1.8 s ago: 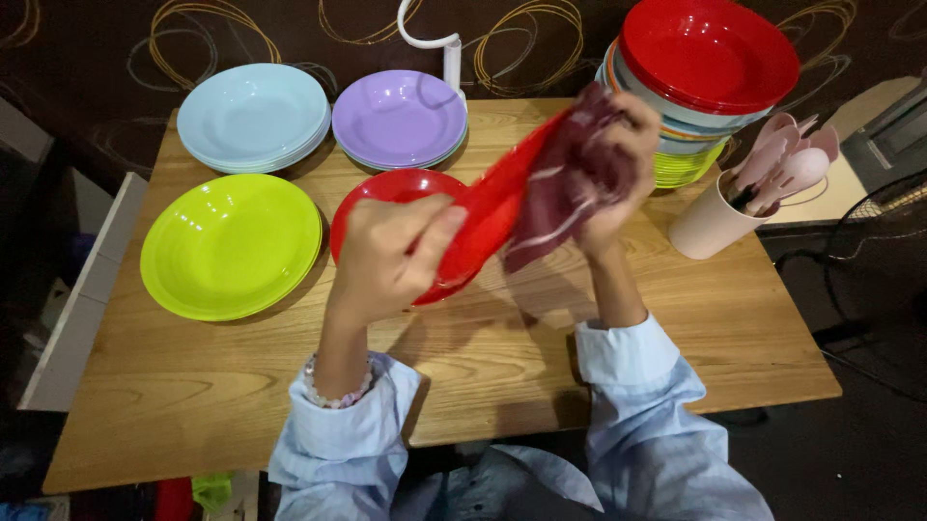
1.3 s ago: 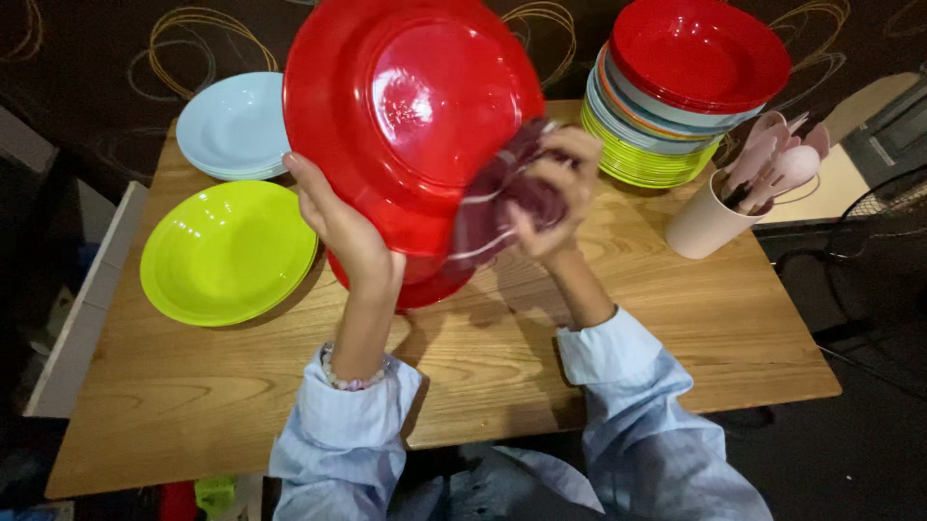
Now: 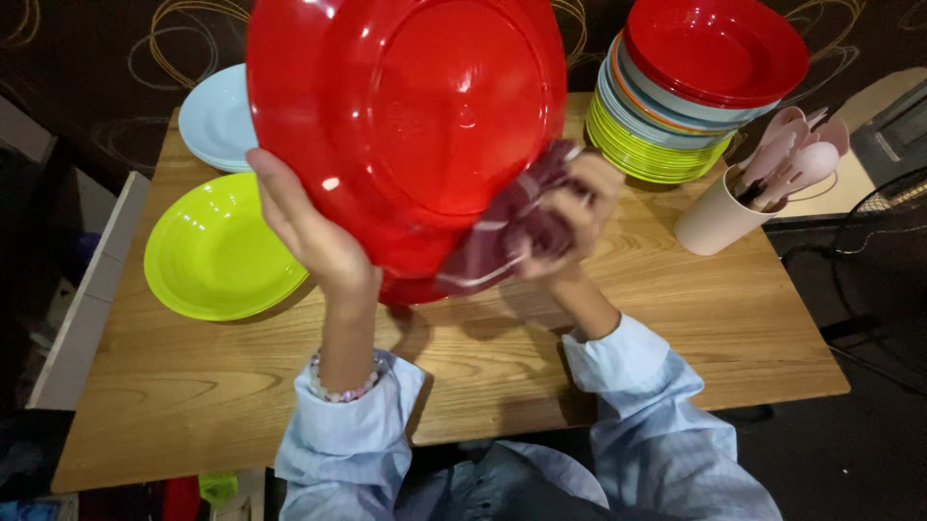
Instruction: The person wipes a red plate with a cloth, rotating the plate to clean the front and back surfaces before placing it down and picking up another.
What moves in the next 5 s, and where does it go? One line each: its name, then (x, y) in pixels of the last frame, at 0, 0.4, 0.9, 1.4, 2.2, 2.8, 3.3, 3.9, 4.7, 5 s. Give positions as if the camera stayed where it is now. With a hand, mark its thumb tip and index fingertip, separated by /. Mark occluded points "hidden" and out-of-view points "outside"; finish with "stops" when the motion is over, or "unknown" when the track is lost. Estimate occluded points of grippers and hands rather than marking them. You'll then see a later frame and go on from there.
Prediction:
maroon checked cloth: (519, 224) (501, 254) (531, 198) (496, 255) (573, 150) (644, 125) (637, 140) (651, 132) (552, 235) (540, 245)
red plastic plate: (408, 123) hidden (436, 129) hidden (453, 187) (433, 238) (425, 229) (439, 241) stops
red plastic plate: (717, 46) (717, 46) (717, 46) (717, 46) (717, 46) (717, 46) (731, 40) (729, 41) (529, 157) (476, 195)
left hand: (258, 173)/(290, 125) (476, 217)/(469, 205) (272, 141)/(321, 99) (477, 199)/(473, 203) (424, 192)/(401, 197) (502, 249)/(504, 261) (497, 249)/(470, 234) (494, 235)/(453, 221) (490, 181)/(462, 174) (427, 177)/(370, 203)
right hand: (512, 230)/(544, 194) (502, 280)/(519, 235) (534, 192)/(559, 159) (497, 280)/(510, 234) (574, 132)/(598, 96) (659, 119)/(681, 84) (649, 126)/(671, 97) (670, 116)/(693, 79) (560, 232)/(557, 161) (538, 261)/(524, 194)

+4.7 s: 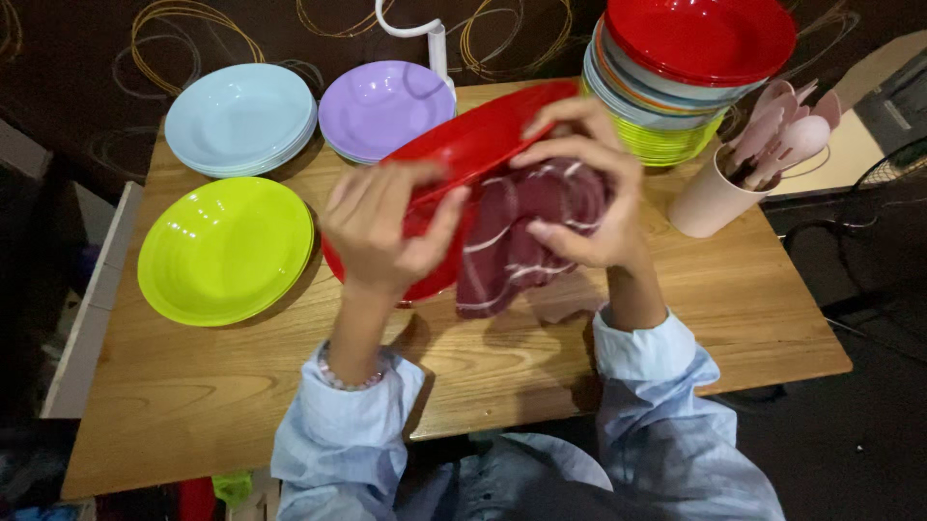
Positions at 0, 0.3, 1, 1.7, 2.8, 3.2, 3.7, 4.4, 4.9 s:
maroon checked cloth: (529, 229) (516, 239) (512, 238) (552, 198) (634, 129) (510, 227) (548, 240) (519, 183) (528, 177)
red plastic plate: (471, 152) (426, 193) (403, 233) (421, 223) (494, 88) (402, 230) (396, 237) (392, 101) (397, 170)
left hand: (464, 177)/(435, 171) (400, 176)/(345, 204) (454, 226)/(452, 214) (406, 198)/(370, 216) (338, 160)/(316, 126) (411, 181)/(396, 154) (261, 208)/(295, 247) (290, 145)/(313, 111) (342, 173)/(305, 143)
right hand: (536, 225)/(530, 154) (514, 256)/(499, 189) (472, 251)/(518, 165) (536, 219)/(577, 142) (659, 116)/(646, 86) (505, 217)/(533, 179) (558, 250)/(568, 187) (556, 178)/(557, 158) (528, 168)/(563, 133)

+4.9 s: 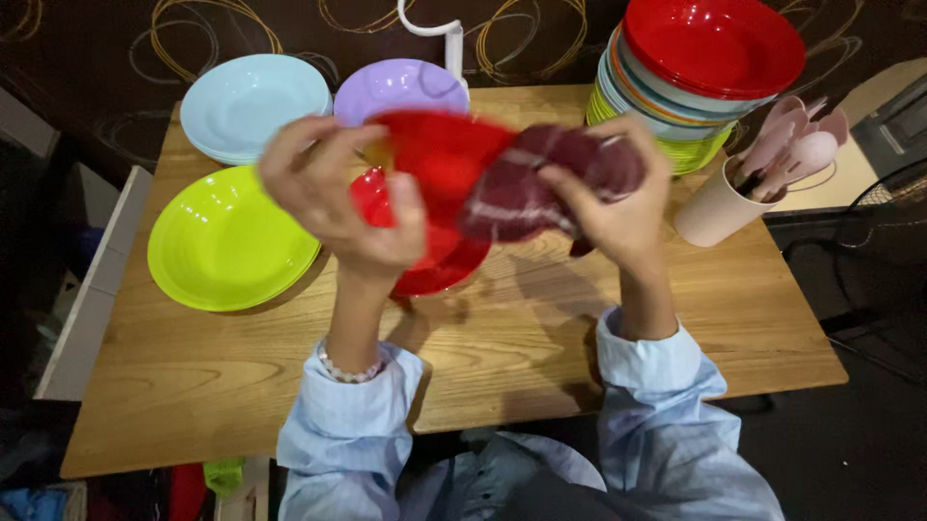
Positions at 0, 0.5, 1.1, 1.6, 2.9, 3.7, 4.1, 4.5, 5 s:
maroon checked cloth: (547, 181) (513, 225) (522, 214) (626, 144) (526, 233) (452, 210) (427, 279) (408, 340) (459, 213)
red plastic plate: (442, 166) (422, 224) (396, 115) (503, 77) (318, 249) (465, 309) (437, 289) (363, 293) (393, 299)
left hand: (374, 169)/(340, 139) (395, 150)/(385, 201) (296, 160)/(329, 112) (353, 143)/(356, 127) (196, 206)/(242, 202) (423, 209)/(406, 217) (368, 189)/(361, 213) (237, 154)/(283, 215) (263, 188)/(297, 231)
right hand: (549, 172)/(585, 139) (507, 231)/(539, 186) (528, 214)/(537, 191) (659, 144)/(701, 118) (512, 245)/(516, 216) (452, 223)/(466, 168) (422, 293)/(418, 235) (423, 391)/(389, 359) (458, 248)/(446, 212)

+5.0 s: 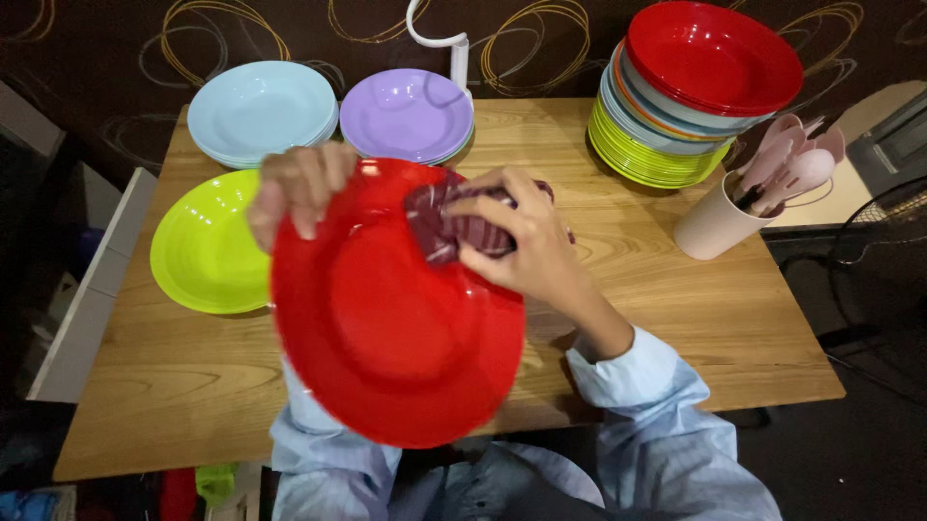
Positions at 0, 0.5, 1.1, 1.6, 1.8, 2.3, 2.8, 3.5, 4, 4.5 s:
maroon checked cloth: (463, 220) (425, 356) (470, 204) (437, 302) (436, 358) (493, 245) (446, 283) (587, 179) (648, 132) (578, 158)
red plastic plate: (397, 304) (408, 305) (439, 314) (423, 283) (399, 267) (411, 308) (452, 291) (449, 203) (499, 190) (420, 114)
left hand: (272, 191)/(303, 235) (344, 174)/(353, 219) (363, 178)/(373, 223) (366, 176)/(356, 203) (278, 172)/(312, 198) (288, 174)/(315, 225) (366, 178)/(365, 219) (311, 118)/(341, 137) (429, 154)/(436, 192) (260, 146)/(299, 93)
right hand: (462, 254)/(451, 219) (432, 390)/(402, 358) (462, 227)/(467, 189) (435, 328)/(422, 260) (452, 384)/(415, 342) (507, 279)/(480, 247) (449, 310)/(427, 259) (547, 229)/(574, 162) (584, 162)/(665, 97) (563, 195)/(588, 148)

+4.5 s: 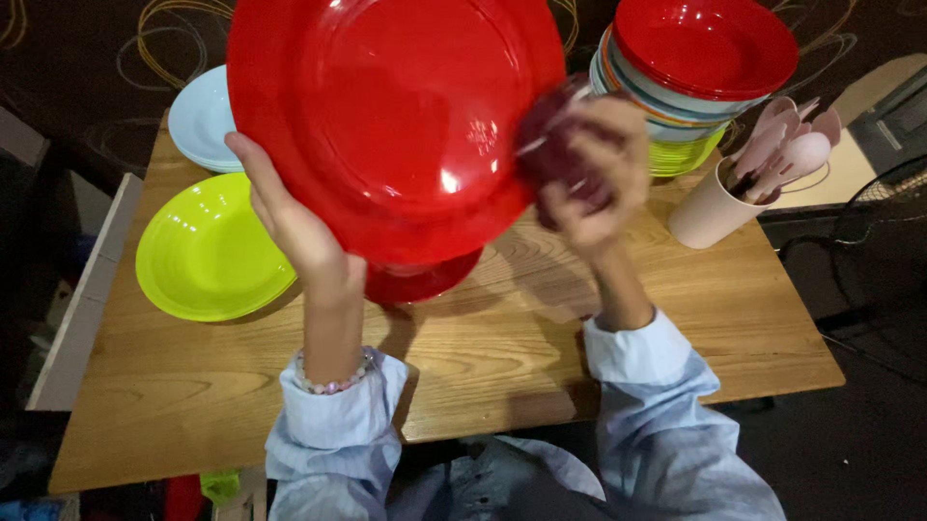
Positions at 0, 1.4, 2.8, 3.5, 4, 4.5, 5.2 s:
maroon checked cloth: (562, 148) (566, 156) (524, 193) (597, 147) (584, 168) (633, 128) (659, 104)
red plastic plate: (398, 109) (427, 115) (440, 124) (436, 138) (484, 175) (426, 215) (416, 230)
red plastic plate: (704, 42) (704, 42) (704, 42) (704, 42) (704, 42) (704, 42) (723, 32)
left hand: (234, 150)/(274, 93) (299, 188)/(324, 123) (375, 229)/(366, 178) (301, 179)/(342, 149) (469, 226)/(459, 192) (461, 212)/(436, 199) (484, 244)/(488, 242)
right hand: (549, 186)/(571, 137) (552, 195)/(584, 121) (512, 230)/(534, 173) (605, 160)/(633, 106) (567, 185)/(601, 140) (627, 120)/(654, 103) (655, 99)/(679, 73)

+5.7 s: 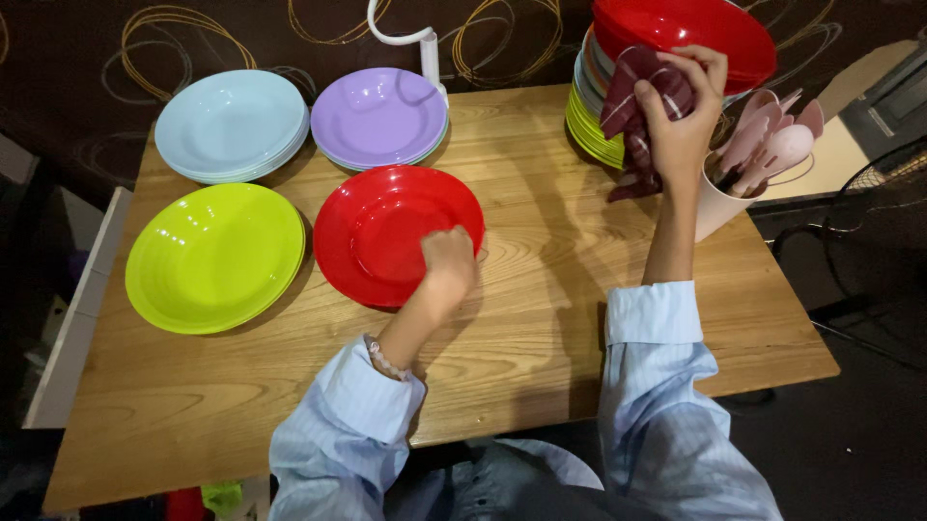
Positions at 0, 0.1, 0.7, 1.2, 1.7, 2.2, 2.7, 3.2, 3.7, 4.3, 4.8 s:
maroon checked cloth: (642, 104) (640, 104) (656, 93) (653, 105) (662, 116) (664, 101) (660, 106) (672, 102) (653, 109) (671, 123) (686, 103)
red plastic plate: (684, 32) (682, 32) (680, 29) (692, 31) (693, 28) (689, 30) (684, 31) (696, 30) (693, 29) (685, 38) (729, 29)
right hand: (639, 89)/(659, 64) (639, 87)/(657, 59) (654, 102)/(678, 57) (657, 118)/(674, 79) (652, 119)/(682, 81) (655, 96)/(694, 47) (663, 116)/(713, 38) (673, 110)/(697, 70) (665, 108)/(663, 76) (676, 108)/(690, 74) (703, 55)/(720, 46)

